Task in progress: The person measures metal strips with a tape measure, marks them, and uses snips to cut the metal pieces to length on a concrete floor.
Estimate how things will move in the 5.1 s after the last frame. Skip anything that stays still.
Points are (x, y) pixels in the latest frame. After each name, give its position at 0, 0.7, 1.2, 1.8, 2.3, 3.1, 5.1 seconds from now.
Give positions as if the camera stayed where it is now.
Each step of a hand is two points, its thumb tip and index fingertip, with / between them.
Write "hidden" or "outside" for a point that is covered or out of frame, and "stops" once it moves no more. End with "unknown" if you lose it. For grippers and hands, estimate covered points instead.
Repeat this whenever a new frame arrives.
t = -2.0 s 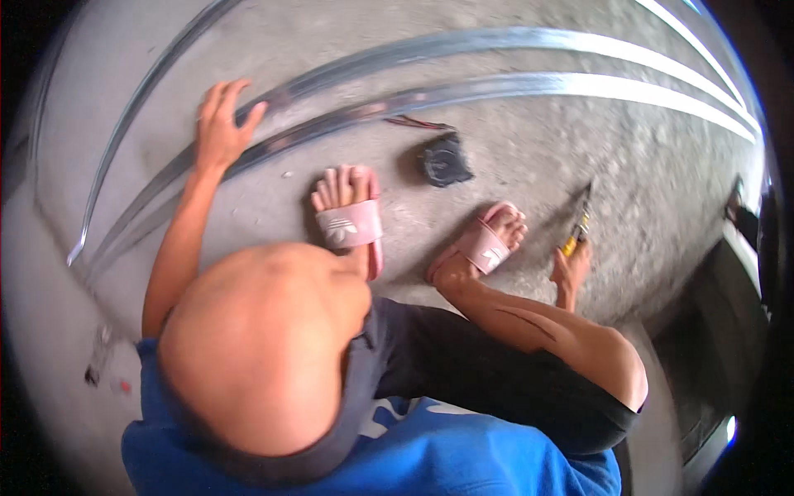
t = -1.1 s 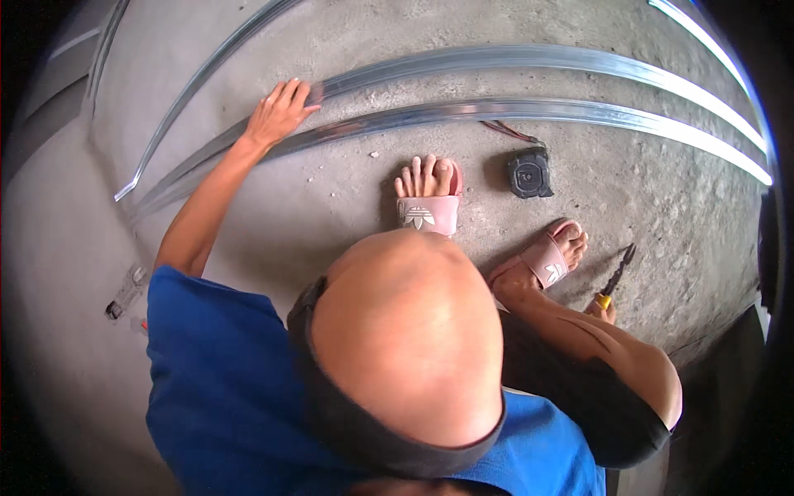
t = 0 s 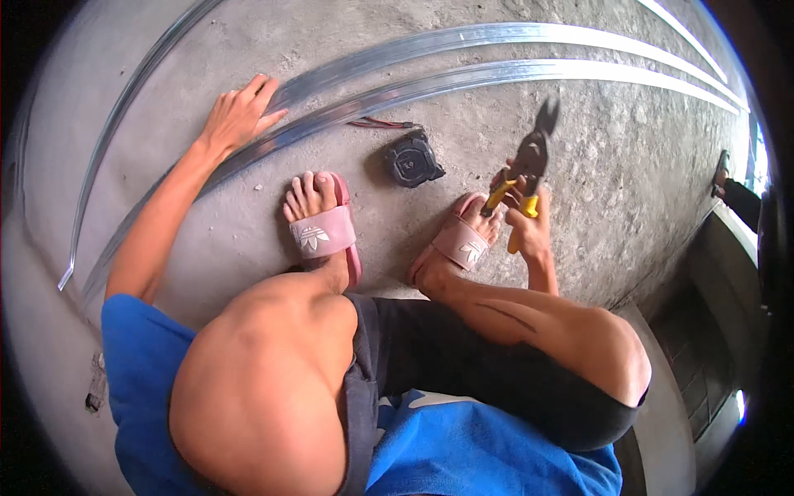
yellow-handled tin snips: (531, 171) (474, 148) (483, 160) (491, 151) (490, 151) (493, 160) (496, 157)
long galvanized metal channel strip: (403, 50) (447, 63) (491, 72) (482, 76) (485, 80) (504, 92) (492, 88)
left hand: (282, 111)/(272, 84) (310, 136)/(283, 105) (333, 151)/(307, 118) (330, 151)/(307, 120) (336, 159)/(308, 126) (339, 180)/(316, 141) (353, 166)/(322, 151)
right hand: (507, 212)/(509, 168) (461, 195)/(461, 165) (475, 197)/(482, 155) (486, 181)/(497, 136) (485, 176)/(490, 133) (485, 177)/(487, 148) (483, 195)/(485, 159)

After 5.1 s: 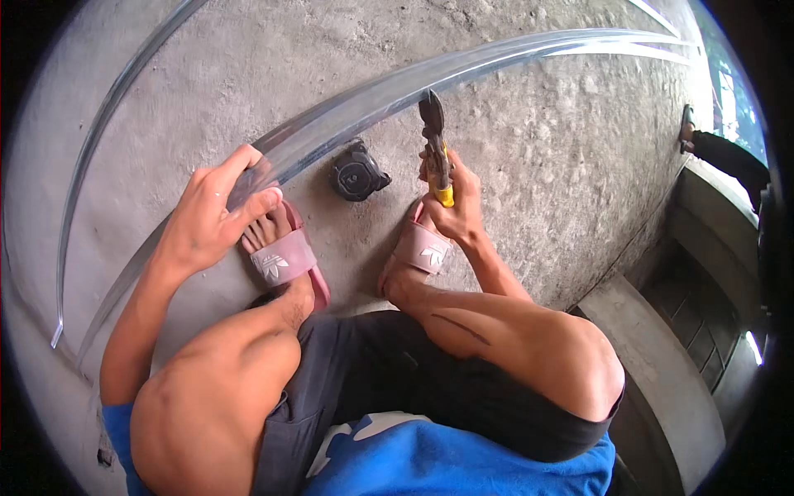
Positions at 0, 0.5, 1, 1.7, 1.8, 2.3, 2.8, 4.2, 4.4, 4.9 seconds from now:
yellow-handled tin snips: (438, 155) (441, 159) (443, 163) (473, 195) (471, 198) (465, 193) (453, 192) (408, 126) stops
long galvanized metal channel strip: (409, 86) (407, 87) (408, 88) (416, 88) (411, 111) (381, 91) (381, 90) (368, 77) (371, 77) (377, 76)
left hand: (281, 191)/(255, 181) (283, 190)/(261, 180) (286, 182)/(261, 180) (281, 185)/(269, 167) (280, 202)/(281, 180) (259, 187)/(268, 165) (272, 180)/(264, 163) (309, 109)/(295, 85) (310, 108)/(294, 86) (305, 109)/(286, 97)
right hand: (431, 196)/(428, 159) (436, 197)/(441, 185) (431, 199)/(437, 203) (456, 228)/(455, 216) (454, 231)/(453, 220) (453, 233)/(455, 225) (452, 238)/(457, 229) (413, 175)/(425, 168) (410, 172)/(424, 165) (402, 166)/(415, 163)

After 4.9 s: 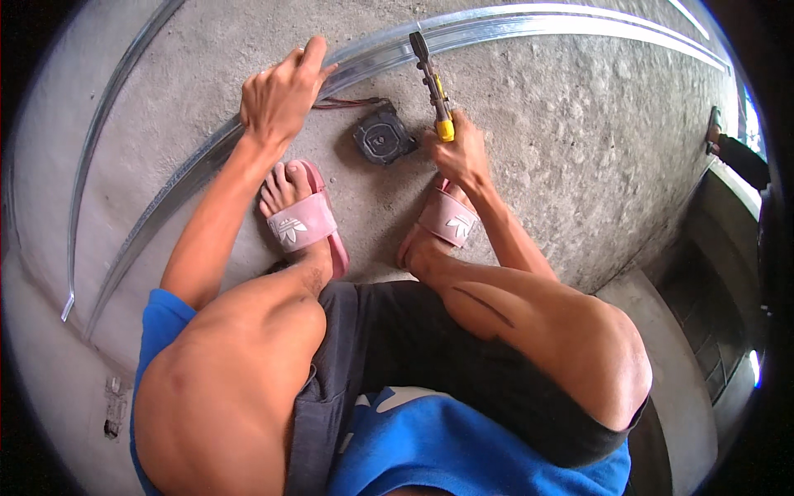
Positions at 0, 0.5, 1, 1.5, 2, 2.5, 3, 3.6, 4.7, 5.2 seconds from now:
yellow-handled tin snips: (435, 92) (429, 82) (535, 136) hidden hidden hidden hidden hidden hidden hidden
long galvanized metal channel strip: (409, 36) (401, 30) outside hidden hidden hidden hidden hidden hidden hidden
left hand: (331, 67)/(312, 53) (332, 63)/(312, 44) (304, 42)/(280, 25) unknown
right hand: (431, 132)/(444, 130) (433, 130)/(443, 132) (512, 178)/(518, 164) outside/(652, 495) unknown

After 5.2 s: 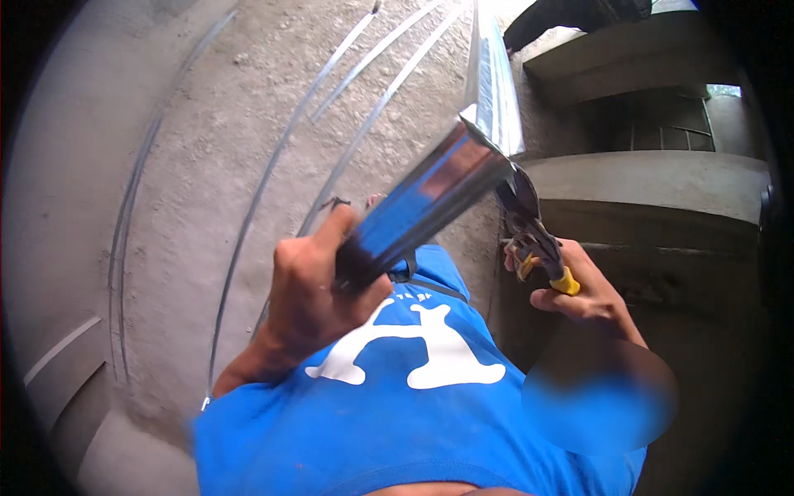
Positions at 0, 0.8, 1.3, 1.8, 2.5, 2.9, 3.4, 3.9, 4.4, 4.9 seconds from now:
yellow-handled tin snips: (536, 236) (551, 219) (535, 204) (513, 206) (508, 213) (497, 211) (482, 248) (453, 227) (446, 222) (470, 241)
long galvanized metal channel strip: (484, 143) (471, 122) (457, 135) (449, 149) (457, 164) (451, 160) (394, 140) (367, 140) (374, 148) (369, 150)
left hand: (372, 262)/(358, 244) (355, 256)/(354, 224) (364, 255)/(365, 216) (371, 243)/(359, 215) (391, 238)/(382, 201) (391, 240)/(383, 210) (347, 215)/(334, 202) (344, 211)/(324, 199) (348, 219)/(330, 205) (345, 221)/(326, 206)
right hand: (539, 308)/(517, 259) (560, 312)/(560, 278) (550, 274)/(556, 261) (522, 247)/(537, 242) (502, 245)/(515, 243) (494, 246)/(511, 250) (493, 292)/(485, 274) (448, 279)/(448, 251) (438, 262)/(434, 242) (444, 278)/(449, 254)

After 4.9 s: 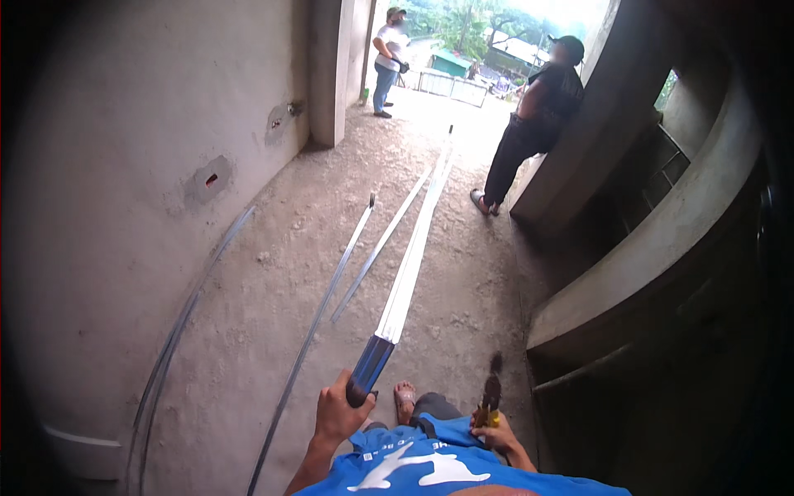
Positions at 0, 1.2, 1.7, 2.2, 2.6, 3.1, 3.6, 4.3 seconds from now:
yellow-handled tin snips: (491, 397) (478, 393) (444, 385) (456, 375) (454, 366) (363, 313) (361, 340) (345, 286)
long galvanized metal channel strip: (385, 341) (404, 355) (393, 353) (399, 348) (395, 337) (303, 276) (238, 242) (303, 292)
left hand: (372, 397)/(356, 387) (374, 415)/(360, 393) (364, 421)/(352, 397) (365, 422)/(351, 400) (361, 409)/(343, 391) (296, 348)/(290, 345) (234, 290)/(232, 296) (281, 332)/(283, 351)
right hand: (473, 434)/(475, 413) (516, 441)/(486, 420) (480, 429)/(459, 408) (476, 412)/(477, 400) (458, 396)/(473, 389) (376, 349)/(392, 347) (369, 371)/(374, 372) (365, 318)/(353, 314)

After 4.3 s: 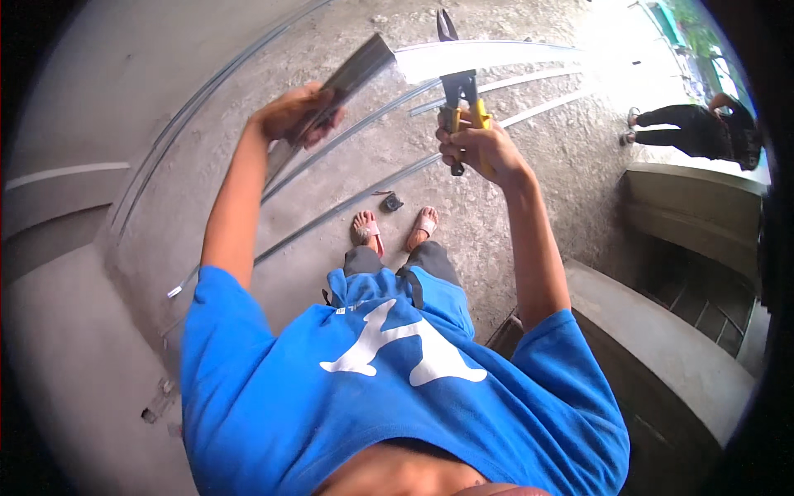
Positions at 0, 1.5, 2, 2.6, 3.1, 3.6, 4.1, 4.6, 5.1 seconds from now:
yellow-handled tin snips: (459, 89) (388, 195) (463, 191) (451, 183) (448, 186) (448, 187) (415, 198) (400, 193) (401, 189)
long galvanized metal channel strip: (403, 62) (433, 148) (414, 155) (412, 152) (410, 153) (400, 166) stops
cut-off metal channel piece: (304, 124) (300, 193) stops
left hand: (342, 93)/(331, 117) (407, 170)/(402, 171) (400, 170)/(397, 157) (370, 182)/(364, 172) (368, 184)/(366, 175) (372, 180)/(374, 188) (374, 177)/(375, 187) (382, 172)/(384, 176) (386, 170)/(385, 181)
right hand: (455, 139)/(445, 125) (398, 206)/(397, 202) (462, 205)/(461, 203) (450, 200)/(449, 195) (446, 203)/(445, 198) (443, 204)/(443, 199) (423, 214)/(417, 205) (404, 206)/(398, 189) (399, 200)/(397, 183)

